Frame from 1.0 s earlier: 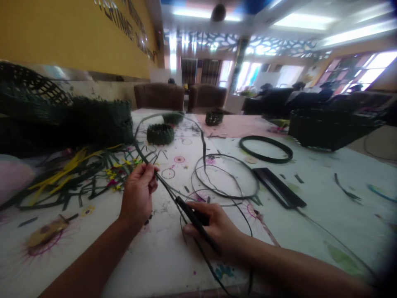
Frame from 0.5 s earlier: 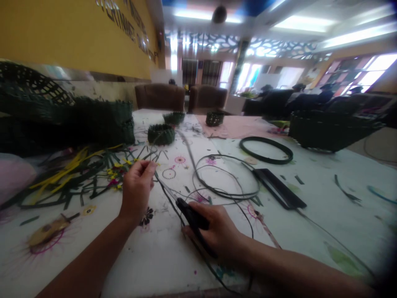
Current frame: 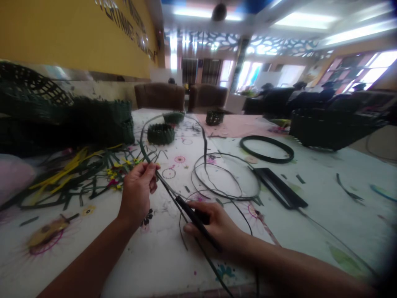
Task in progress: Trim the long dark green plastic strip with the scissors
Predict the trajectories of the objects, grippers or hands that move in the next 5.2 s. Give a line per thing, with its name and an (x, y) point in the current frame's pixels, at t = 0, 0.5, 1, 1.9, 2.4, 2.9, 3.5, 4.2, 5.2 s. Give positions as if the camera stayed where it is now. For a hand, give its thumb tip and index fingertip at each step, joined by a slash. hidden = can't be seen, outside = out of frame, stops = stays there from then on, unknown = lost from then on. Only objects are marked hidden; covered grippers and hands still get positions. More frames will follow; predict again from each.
left hand: (158, 164)/(159, 169) (158, 165)/(159, 170) (151, 159)/(150, 167) (157, 164)/(157, 171) unknown
right hand: (183, 230)/(185, 222) (183, 231)/(193, 229) (183, 231)/(183, 219) (184, 231)/(190, 227) (184, 233)/(184, 223) (183, 233)/(184, 222) (182, 233)/(189, 229) (183, 231)/(194, 230) (183, 230)/(183, 218)

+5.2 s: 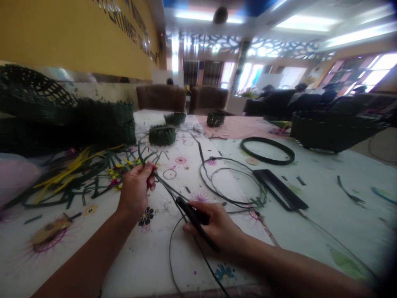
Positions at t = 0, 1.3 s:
right hand: (184, 230)/(184, 218) (184, 231)/(188, 226)

